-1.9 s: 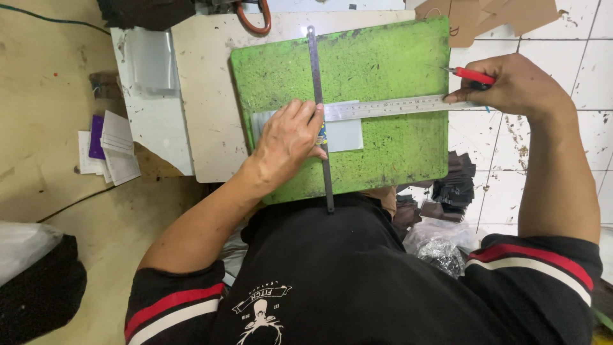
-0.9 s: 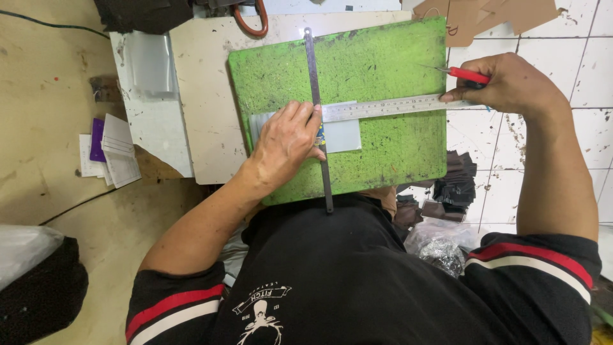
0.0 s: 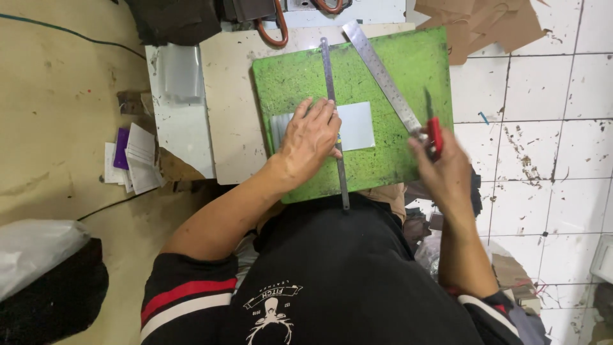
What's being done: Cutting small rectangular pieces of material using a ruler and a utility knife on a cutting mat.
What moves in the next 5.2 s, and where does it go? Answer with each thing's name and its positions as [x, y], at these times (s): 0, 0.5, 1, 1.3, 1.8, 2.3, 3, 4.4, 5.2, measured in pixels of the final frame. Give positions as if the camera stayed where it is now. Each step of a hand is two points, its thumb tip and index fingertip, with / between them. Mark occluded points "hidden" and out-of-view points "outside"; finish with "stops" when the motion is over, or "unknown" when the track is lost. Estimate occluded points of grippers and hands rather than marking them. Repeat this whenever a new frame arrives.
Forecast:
red utility knife: [435, 134] [353, 138] [346, 137] [349, 173] [357, 152] [348, 149] [354, 139] [405, 127] [457, 140]
cut clear plastic rectangles: hidden hidden hidden hidden [358, 128] [358, 128] [358, 128] [365, 147] [406, 132]
left hand: [340, 158]/[336, 115] [338, 157]/[335, 119] [339, 155]/[334, 119] [342, 157]/[335, 117] [341, 156]/[334, 115] [339, 156]/[334, 119] [338, 158]/[334, 120] [360, 141]/[356, 116] [397, 141]/[400, 122]
right hand: [405, 143]/[417, 138] [347, 167]/[357, 133] [343, 165]/[349, 133] [349, 203]/[357, 174] [355, 182]/[361, 145] [345, 175]/[349, 139] [351, 167]/[357, 133] [376, 154]/[400, 139] [409, 138]/[431, 139]

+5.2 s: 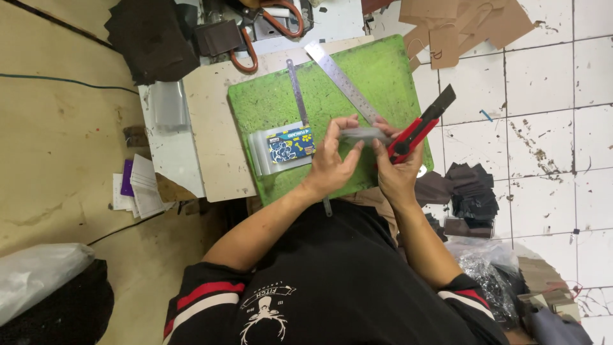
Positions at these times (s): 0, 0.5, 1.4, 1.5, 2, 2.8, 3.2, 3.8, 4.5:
red utility knife: [414, 136] [413, 140] [396, 140] [396, 133] [344, 132] [341, 143] [338, 195] [336, 197] [342, 112]
stack of clear plastic sleeves: [273, 150] [273, 150] [273, 150] [273, 150] [273, 150] [282, 145] [283, 146] [290, 145] [295, 144]
cut clear plastic rectangles: [364, 134] [366, 139] [345, 137] [305, 126] [153, 99] [171, 104] stops
left hand: [362, 144]/[359, 125] [358, 147]/[361, 132] [334, 139]/[335, 125] [301, 127]/[297, 112] [141, 100]/[133, 80] [302, 161]/[299, 128] [303, 163]/[299, 132] [299, 162]/[304, 133] [301, 165]/[304, 136]
right hand: [370, 139]/[390, 138] [372, 140]/[391, 141] [359, 144]/[378, 140] [359, 139]/[391, 119] [324, 144]/[332, 136] [320, 165]/[334, 147] [326, 211]/[342, 198] [324, 210]/[323, 197] [315, 140]/[324, 130]

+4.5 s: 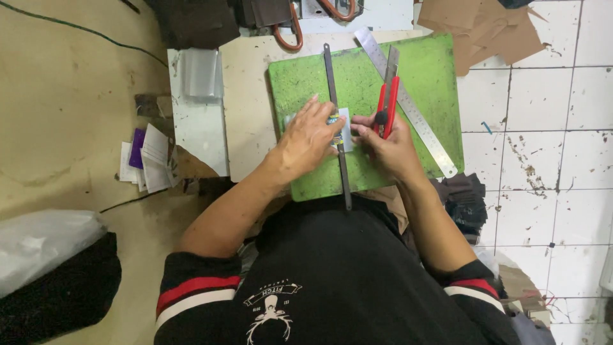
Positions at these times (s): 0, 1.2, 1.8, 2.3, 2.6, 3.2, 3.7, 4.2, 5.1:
red utility knife: [388, 103] [393, 93] [397, 96] [396, 98] [399, 97] [405, 96] [438, 92] [474, 102] [450, 111]
wide steel ruler: [407, 103] [407, 103] [407, 103] [407, 103] [407, 103] [407, 103] [413, 100] [446, 120] [446, 129]
thin dark hacksaw blade: [338, 127] [352, 125] [362, 121] [349, 123] stops
blue and yellow patterned box: [333, 128] [344, 127] [356, 123] [345, 124] stops
stack of clear plastic sleeves: [330, 130] [352, 127] [366, 124] stops
left hand: [336, 152]/[344, 123] [346, 150]/[357, 116] [358, 147]/[366, 123] [349, 153]/[355, 122] [353, 158]/[356, 120] [358, 149]/[351, 115] stops
right hand: [356, 128]/[365, 119] [368, 121]/[380, 109] [377, 118]/[390, 109] [383, 116]/[390, 110] [386, 115]/[391, 107] [382, 117]/[392, 107] [416, 118]/[438, 107] [461, 116]/[464, 114] [444, 127]/[463, 130]

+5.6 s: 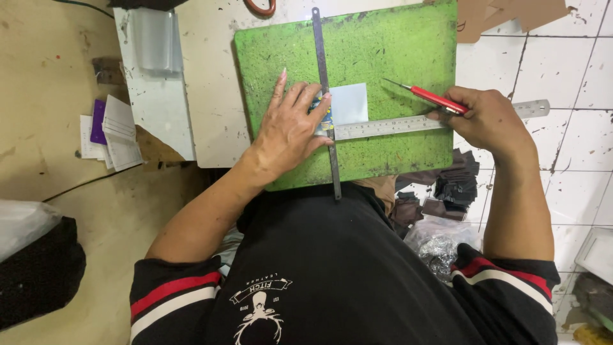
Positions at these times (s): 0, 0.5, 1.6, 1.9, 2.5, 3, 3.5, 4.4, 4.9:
red utility knife: [437, 100] [438, 100] [438, 100] [439, 99] [439, 99] [448, 86] [443, 61] [455, 55] [396, 130]
wide steel ruler: [436, 121] [437, 122] [435, 121] [436, 121] [435, 121] [438, 108] [434, 84] [428, 81] [377, 108]
right hand: [436, 118]/[438, 120] [438, 118]/[437, 120] [435, 118]/[439, 122] [445, 119]/[438, 121] [435, 118]/[439, 122] [441, 106]/[438, 101] [429, 80]/[461, 86] [440, 78]/[451, 83] [380, 149]/[386, 133]

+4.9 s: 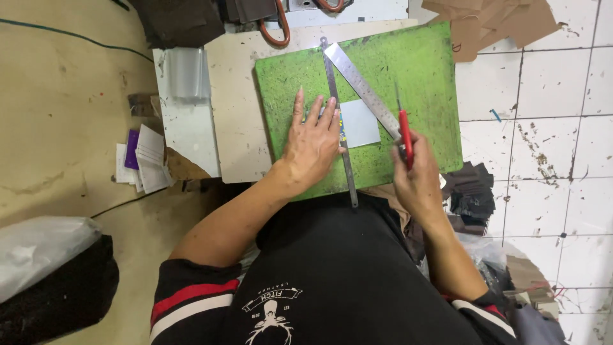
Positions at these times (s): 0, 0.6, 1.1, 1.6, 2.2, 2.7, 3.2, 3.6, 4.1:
red utility knife: [405, 134] [351, 130] [355, 166] [359, 143] [356, 171] [357, 143] [354, 156] [412, 131] [424, 111]
wide steel ruler: [386, 117] [383, 116] [383, 116] [383, 116] [383, 116] [383, 116] [383, 116] [380, 118] [395, 93]
cut clear plastic rectangles: hidden hidden hidden hidden [362, 128] [362, 128] [362, 128] [369, 133] [374, 133]
left hand: [344, 150]/[337, 115] [339, 148]/[336, 115] [344, 152]/[338, 111] [344, 151]/[337, 111] [343, 152]/[336, 115] [345, 152]/[335, 116] [343, 151]/[336, 117] [366, 137]/[351, 107] [374, 127]/[367, 113]
right hand: [392, 153]/[396, 138] [351, 155]/[358, 123] [353, 198]/[361, 164] [358, 172]/[363, 135] [356, 201]/[359, 166] [355, 167]/[360, 130] [354, 184]/[355, 147] [390, 151]/[418, 137] [403, 127]/[426, 123]

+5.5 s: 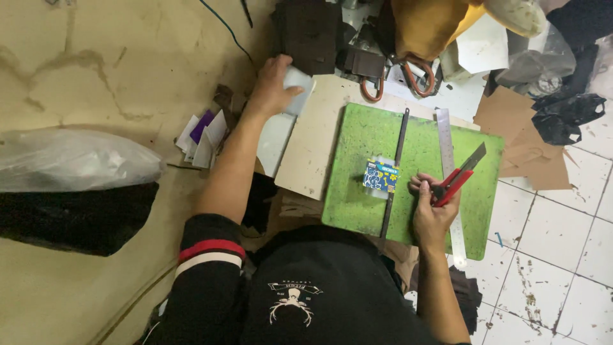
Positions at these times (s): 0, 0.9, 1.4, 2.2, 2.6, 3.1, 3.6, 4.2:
red utility knife: [454, 185] [424, 181] [438, 196] [427, 192] [431, 184] [345, 114] [337, 103] [345, 59]
left hand: [301, 90]/[291, 62] [420, 206]/[404, 195] [421, 211]/[398, 230] [421, 224]/[408, 216] [424, 223]/[419, 195] [345, 137]/[336, 112] [333, 122]/[329, 103] [345, 72]/[339, 56]
right hand: [426, 182]/[431, 180] [438, 195]/[411, 178] [439, 208]/[418, 190] [434, 196]/[408, 182] [444, 191]/[415, 169] [374, 236]/[401, 205] [385, 240]/[402, 213] [391, 237]/[394, 224]

